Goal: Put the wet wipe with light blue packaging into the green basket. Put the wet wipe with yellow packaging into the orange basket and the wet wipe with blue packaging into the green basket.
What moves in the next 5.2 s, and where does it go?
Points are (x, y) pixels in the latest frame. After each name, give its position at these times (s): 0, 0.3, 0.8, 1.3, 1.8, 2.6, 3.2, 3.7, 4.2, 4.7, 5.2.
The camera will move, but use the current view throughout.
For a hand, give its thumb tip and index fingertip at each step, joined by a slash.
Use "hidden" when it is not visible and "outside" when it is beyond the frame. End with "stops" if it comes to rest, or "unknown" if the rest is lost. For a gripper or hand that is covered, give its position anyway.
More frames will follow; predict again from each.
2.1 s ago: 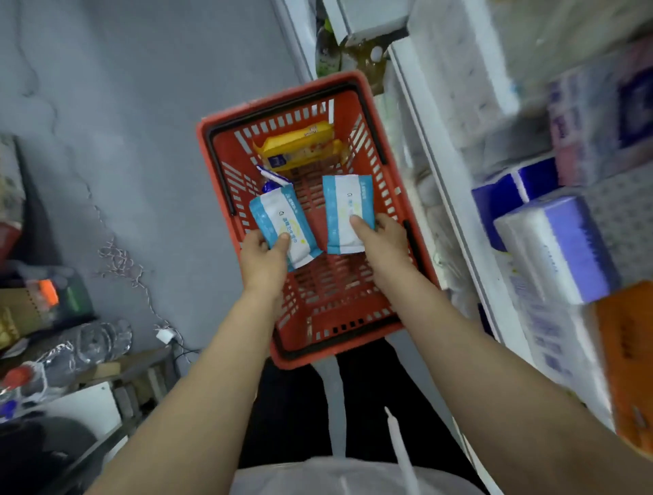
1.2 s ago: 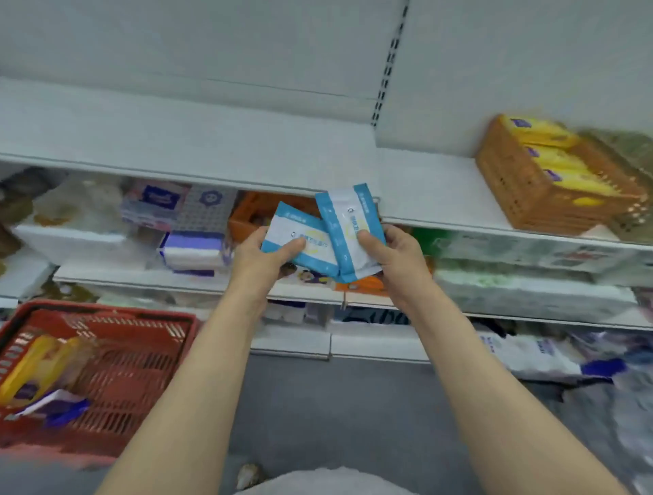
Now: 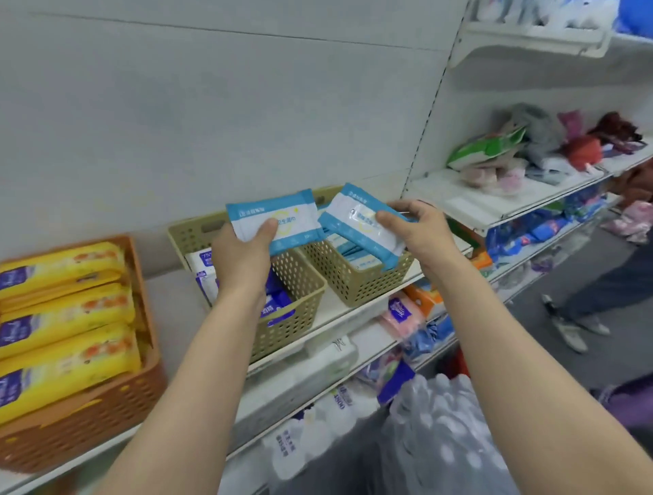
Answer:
light blue wet wipe pack: (276, 221) (288, 196) (323, 199) (374, 218) (373, 252) (369, 253) (369, 253) hidden hidden hidden hidden
light blue wet wipe pack: (364, 225) (356, 224) (343, 209) (330, 212) (330, 212) (330, 212) (330, 212) hidden hidden hidden hidden
left hand: (273, 218)/(262, 215) (279, 197)/(270, 196) (309, 199)/(298, 198) (328, 221)/(311, 214) (319, 229)/(307, 216) (310, 209)/(294, 190) outside unknown
right hand: (377, 216)/(383, 209) (356, 212)/(360, 207) (341, 206)/(343, 200) (364, 218)/(361, 215) (363, 253)/(351, 242) (333, 209)/(321, 195) (47, 326)/(17, 293) unknown

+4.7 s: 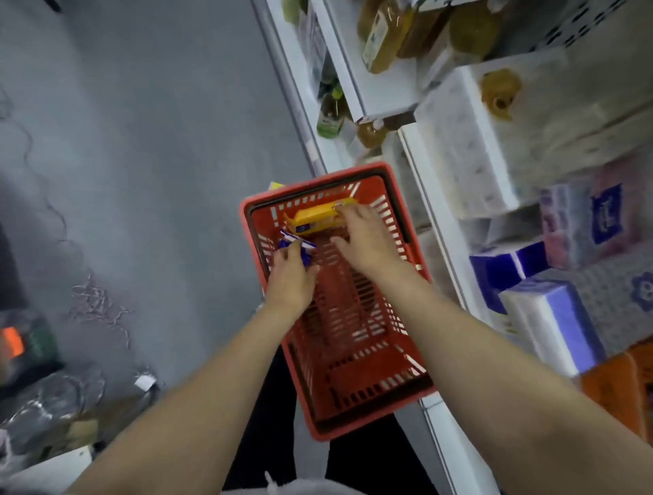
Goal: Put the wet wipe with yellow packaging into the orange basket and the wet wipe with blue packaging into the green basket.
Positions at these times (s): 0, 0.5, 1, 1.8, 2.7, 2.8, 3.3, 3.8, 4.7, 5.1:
yellow wet wipe pack: (320, 216) (332, 244) (326, 251) (321, 293) hidden hidden hidden hidden hidden hidden
yellow wet wipe pack: (357, 290) (357, 290) (357, 290) (353, 324) (327, 270) (324, 276) (321, 295) (318, 285) (366, 343) outside
dark blue and white alcohol wipe pack: (296, 246) (293, 247) (292, 246) (307, 245) (307, 245) (307, 245) (298, 251) (329, 253) (384, 306) outside
left hand: (315, 265)/(297, 241) (303, 247)/(282, 233) (309, 253)/(289, 247) (324, 288)/(315, 284) (329, 274)/(311, 274) (326, 279)/(315, 277) (325, 297)/(314, 304) (319, 288)/(312, 292) (360, 296)/(343, 282) (450, 466)/(433, 412)
right hand: (334, 239)/(341, 208) (337, 267)/(340, 261) (337, 258)/(337, 226) (360, 335)/(361, 310) (335, 283)/(333, 275) (335, 269)/(334, 268) (298, 257)/(302, 231) (331, 258)/(332, 248) (398, 326)/(408, 295) outside/(531, 487)

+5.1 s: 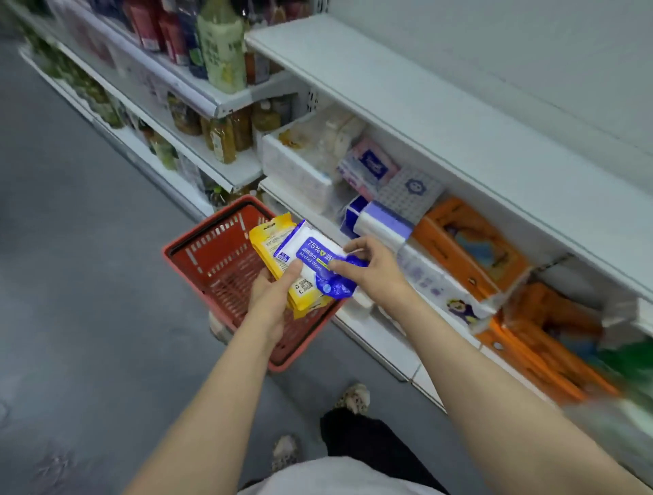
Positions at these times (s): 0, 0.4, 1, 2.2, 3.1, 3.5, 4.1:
yellow wet wipe pack: hidden (450, 347) outside outside outside outside outside
yellow wet wipe pack: (286, 260) (446, 289) outside outside outside outside outside
dark blue and white alcohol wipe pack: (320, 260) (520, 320) hidden outside outside stops
left hand: (303, 264)/(297, 258) (464, 299)/(459, 287) outside outside outside outside outside
right hand: (330, 268)/(345, 253) (526, 319)/(532, 285) outside outside outside outside outside

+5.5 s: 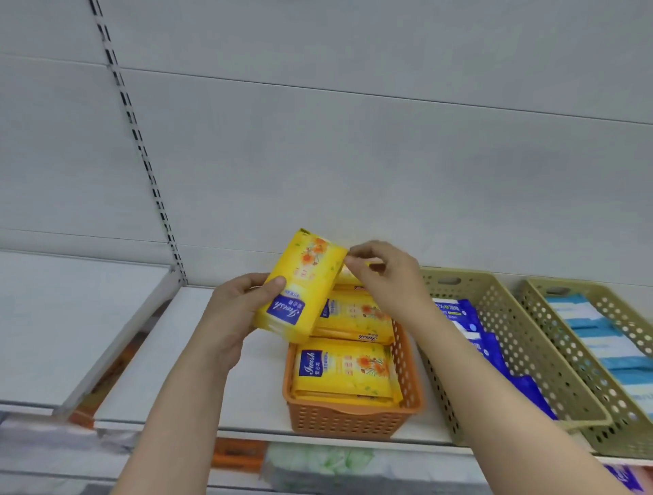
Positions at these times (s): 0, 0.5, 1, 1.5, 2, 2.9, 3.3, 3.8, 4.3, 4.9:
yellow wet wipe pack: (302, 284) (358, 310) (348, 361) stops
left hand: (284, 280)/(282, 280) (323, 290)/(316, 279) (315, 314)/(310, 306) (320, 334)/(311, 325) (320, 341)/(311, 329) (344, 339)/(335, 301) (342, 322)/(333, 293) (342, 295)/(335, 271) (330, 334)/(332, 295) (328, 364)/(328, 309)
right hand: (347, 259)/(347, 256) (360, 296)/(369, 280) (345, 348)/(359, 332) (351, 353)/(370, 329) (350, 357)/(364, 334) (344, 330)/(340, 303) (359, 301)/(358, 285) (360, 292)/(358, 274) (351, 325)/(350, 299) (351, 360)/(352, 313)

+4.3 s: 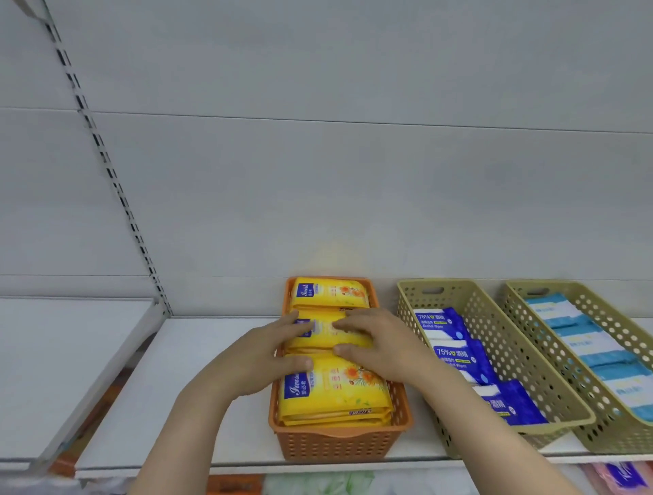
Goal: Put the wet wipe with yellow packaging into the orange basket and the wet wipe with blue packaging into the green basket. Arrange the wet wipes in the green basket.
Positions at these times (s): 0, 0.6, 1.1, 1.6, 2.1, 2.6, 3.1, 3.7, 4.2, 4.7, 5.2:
left hand: (313, 357)/(314, 316) (313, 387)/(311, 331) (429, 353)/(422, 310) (451, 354)/(427, 314) (456, 356)/(432, 316) (455, 353)/(432, 314) (455, 355)/(429, 315) (453, 353)/(430, 316) (439, 351)/(424, 315) (444, 353)/(421, 315) (497, 325)/(468, 295)
right hand: (334, 345)/(332, 318) (334, 382)/(335, 333) (458, 337)/(452, 314) (456, 377)/(432, 334) (432, 339)/(416, 312) (437, 382)/(414, 337) (478, 409)/(465, 376) (457, 370)/(442, 331) (445, 356)/(436, 320) (438, 370)/(429, 336) (490, 311)/(480, 293)

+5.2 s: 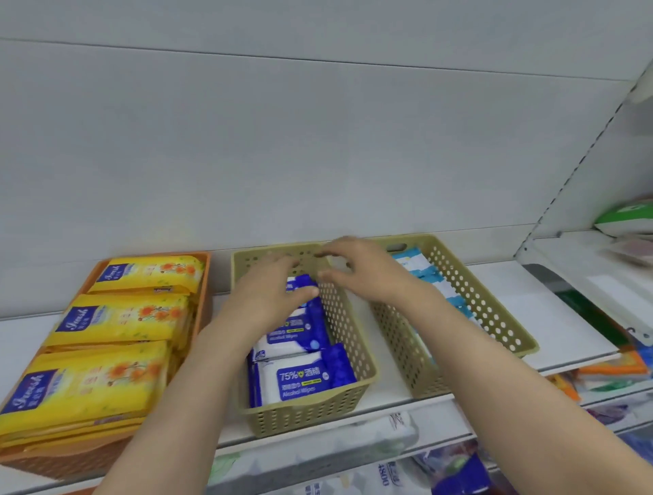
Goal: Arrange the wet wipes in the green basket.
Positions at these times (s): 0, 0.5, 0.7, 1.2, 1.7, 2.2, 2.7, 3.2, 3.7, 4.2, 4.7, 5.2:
green perforated plastic basket: (449, 311) (449, 311) (449, 311) (449, 311) (449, 311) (449, 311) (444, 317) (428, 318) (433, 315) (434, 316) (429, 323) (432, 316)
left hand: (319, 288)/(301, 259) (409, 297)/(392, 266) (409, 295)/(392, 267) (408, 294)/(392, 266) (454, 331)/(443, 298) (462, 342)/(450, 307) (402, 286)/(385, 262) (384, 287)/(367, 264) (362, 284)/(339, 268) (263, 326)/(254, 309) (221, 327)/(215, 298) (212, 343)/(203, 330)
right hand: (320, 273)/(317, 255) (399, 278)/(393, 261) (394, 278)/(390, 260) (418, 308)/(404, 281) (452, 299)/(446, 277) (463, 325)/(456, 315) (470, 277)/(464, 259) (458, 274)/(448, 260) (449, 257)/(444, 240) (358, 318)/(352, 312) (362, 292)/(363, 278) (378, 304)/(373, 296)

